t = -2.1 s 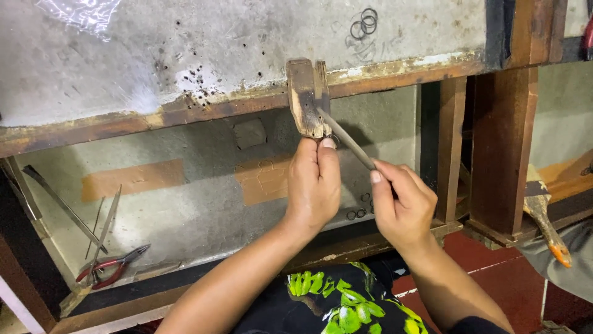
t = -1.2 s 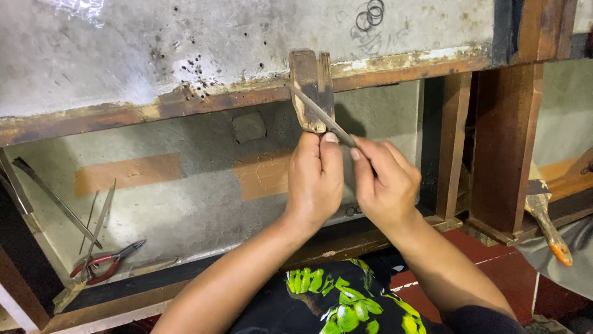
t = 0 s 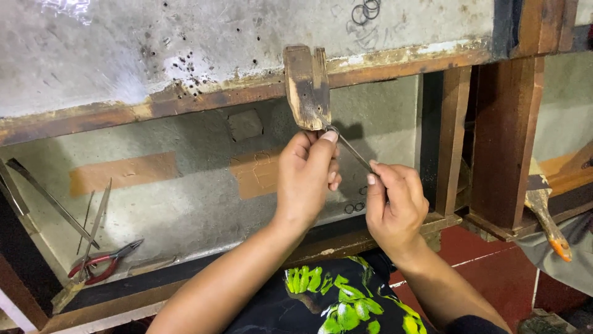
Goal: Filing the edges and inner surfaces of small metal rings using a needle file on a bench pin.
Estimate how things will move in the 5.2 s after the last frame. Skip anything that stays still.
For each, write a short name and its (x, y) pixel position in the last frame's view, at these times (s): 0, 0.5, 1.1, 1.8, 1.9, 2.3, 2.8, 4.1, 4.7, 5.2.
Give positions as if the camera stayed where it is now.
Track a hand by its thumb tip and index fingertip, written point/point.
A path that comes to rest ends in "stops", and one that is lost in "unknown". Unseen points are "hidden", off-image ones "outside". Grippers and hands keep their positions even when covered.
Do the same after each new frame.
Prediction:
metal needle file: (355, 153) (355, 148) (357, 147) (360, 149) (359, 149) (362, 152) (345, 136) (323, 120) (306, 109) (307, 107)
right hand: (375, 174)/(370, 166) (382, 176)/(378, 165) (388, 176)/(383, 167) (391, 171)/(384, 165) (389, 170)/(384, 165) (394, 175)/(389, 168) (380, 163)/(372, 153) (359, 147)/(353, 137) (348, 137)/(341, 128) (348, 136)/(342, 127)

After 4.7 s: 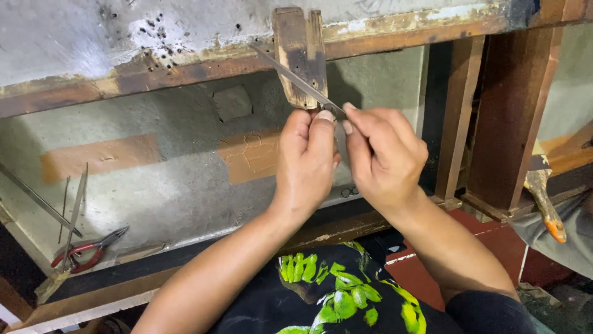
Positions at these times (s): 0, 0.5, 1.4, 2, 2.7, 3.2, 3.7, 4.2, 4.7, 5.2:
metal needle file: (304, 85) (305, 83) (400, 88) (397, 132) (365, 124) (356, 135) (343, 120) (341, 104) (329, 100) (353, 85)
small dark metal ring: (326, 109) (326, 109) (329, 123) (353, 175) (322, 118) stops
left hand: (327, 116)/(335, 129) (326, 115)/(336, 129) (330, 128)/(344, 134) (355, 170)/(371, 170) (326, 120)/(333, 127) (325, 118)/(331, 131) (325, 119)/(329, 133) (325, 119)/(327, 134) (324, 120)/(325, 134) (320, 123)/(326, 138)
right hand: (351, 118)/(343, 108) (351, 116)/(345, 106) (390, 146)/(395, 126) (362, 181)/(373, 175) (384, 162)/(379, 137) (390, 168)/(382, 150) (378, 155)/(369, 134) (372, 147)/(365, 124) (367, 145)/(358, 121) (375, 136)/(372, 104)

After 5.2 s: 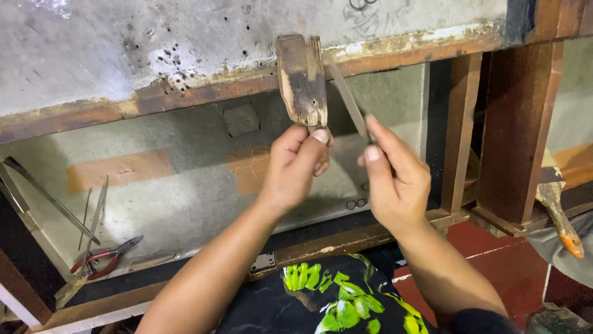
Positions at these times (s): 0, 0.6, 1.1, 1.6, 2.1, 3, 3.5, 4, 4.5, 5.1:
metal needle file: (350, 102) (392, 165) (378, 190) (371, 170) (352, 137) (344, 148) (341, 141) (329, 125) (321, 115) (408, 145)
small dark metal ring: (322, 133) (354, 191) (351, 203) (343, 183) (320, 135) (321, 131) (322, 130) (322, 130) (322, 131) (344, 173)
left hand: (321, 137)/(327, 152) (350, 192)/(352, 180) (348, 197)/(357, 185) (341, 179)/(348, 194) (322, 136)/(328, 146) (323, 133)/(322, 142) (323, 131)/(322, 144) (322, 131)/(323, 145) (321, 132)/(320, 143) (343, 170)/(349, 177)
right hand: (372, 150)/(368, 120) (368, 195)/(366, 188) (358, 211)/(361, 206) (350, 203)/(357, 194) (367, 170)/(362, 143) (367, 183)/(358, 161) (363, 176)/(355, 153) (353, 164)/(345, 140) (351, 157)/(340, 133) (392, 195)/(389, 168)

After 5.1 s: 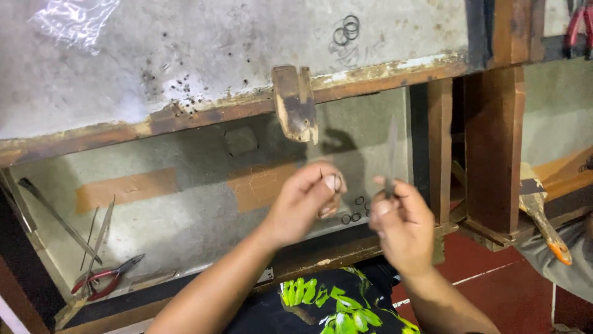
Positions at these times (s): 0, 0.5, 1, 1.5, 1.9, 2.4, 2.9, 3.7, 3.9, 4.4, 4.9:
metal needle file: (391, 158) (405, 209) (415, 204) (394, 176) (387, 164) (393, 173) (401, 183) (410, 196) (406, 200) (408, 222) (397, 209)
small dark metal ring: (335, 183) (352, 235) (353, 236) (349, 219) (348, 215) (356, 224) (354, 225) (356, 226) (354, 228) (349, 230) (346, 222)
left hand: (334, 181)/(339, 187) (344, 237)/(349, 217) (345, 243)/(347, 227) (341, 223)/(342, 228) (339, 216)/(341, 221) (356, 239)/(354, 224) (351, 239)/(350, 221) (350, 237)/(350, 223) (346, 235)/(348, 223) (340, 239)/(341, 217) (337, 220)/(343, 211)
right hand: (380, 204)/(376, 179) (354, 248)/(360, 235) (361, 245)/(364, 234) (366, 222)/(359, 224) (363, 212)/(355, 216) (363, 218)/(353, 214) (364, 214)/(354, 210) (369, 220)/(361, 216) (363, 223)/(357, 220) (360, 236)/(355, 231) (354, 226)/(354, 224)

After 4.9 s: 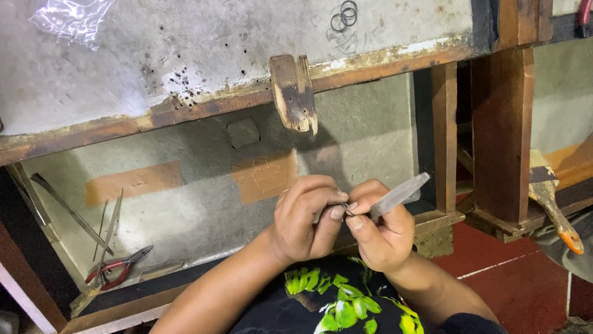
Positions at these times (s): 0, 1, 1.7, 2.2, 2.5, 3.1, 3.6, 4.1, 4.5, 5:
metal needle file: (398, 196) (318, 118) (336, 130) (306, 114) (315, 124) (336, 139) (331, 113) (352, 120) (358, 121) (366, 130)
small dark metal ring: (346, 209) (315, 137) (313, 134) (312, 133) (313, 134) (310, 132) (320, 153) (332, 162) (341, 160) (344, 167)
left hand: (336, 206)/(342, 197) (306, 135)/(304, 138) (310, 134)/(310, 142) (310, 136)/(311, 143) (311, 134)/(311, 141) (312, 133)/(311, 141) (311, 158)/(315, 156) (332, 169)/(335, 159) (337, 167)/(338, 155) (345, 175)/(345, 165)
right hand: (355, 213)/(355, 211) (342, 147)/(333, 131) (359, 152)/(351, 142) (334, 142)/(326, 128) (342, 154)/(336, 142) (354, 167)/(351, 155) (329, 145)/(326, 142) (346, 151)/(334, 153) (353, 151)/(341, 148) (358, 153)/(345, 150)

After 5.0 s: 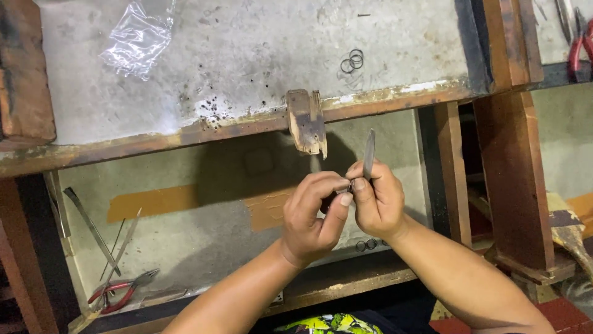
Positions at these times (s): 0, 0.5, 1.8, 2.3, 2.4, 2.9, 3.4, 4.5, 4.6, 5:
metal needle file: (369, 155) (370, 157) (504, 78) (494, 75) (490, 74) (468, 80) (339, 151) (343, 159) (339, 164) (338, 173)
small dark metal ring: (347, 66) (347, 66) (347, 66) (347, 66) (346, 77) (338, 131) (330, 186) (331, 188) (329, 189) (332, 196)
left hand: (346, 191)/(347, 182) (342, 189)/(345, 183) (370, 209)/(376, 193) (349, 117)/(342, 111) (341, 74)/(331, 86) (351, 71)/(356, 78) (324, 191)/(326, 169) (319, 189)/(324, 186) (319, 190)/(323, 186) (323, 194)/(324, 192)
right hand: (361, 176)/(349, 174) (359, 179)/(353, 174) (444, 137)/(431, 128) (440, 131)/(425, 124) (440, 133)/(426, 129) (423, 139)/(413, 136) (340, 185)/(334, 172) (330, 191)/(337, 189) (328, 195)/(337, 193) (330, 197)/(339, 200)

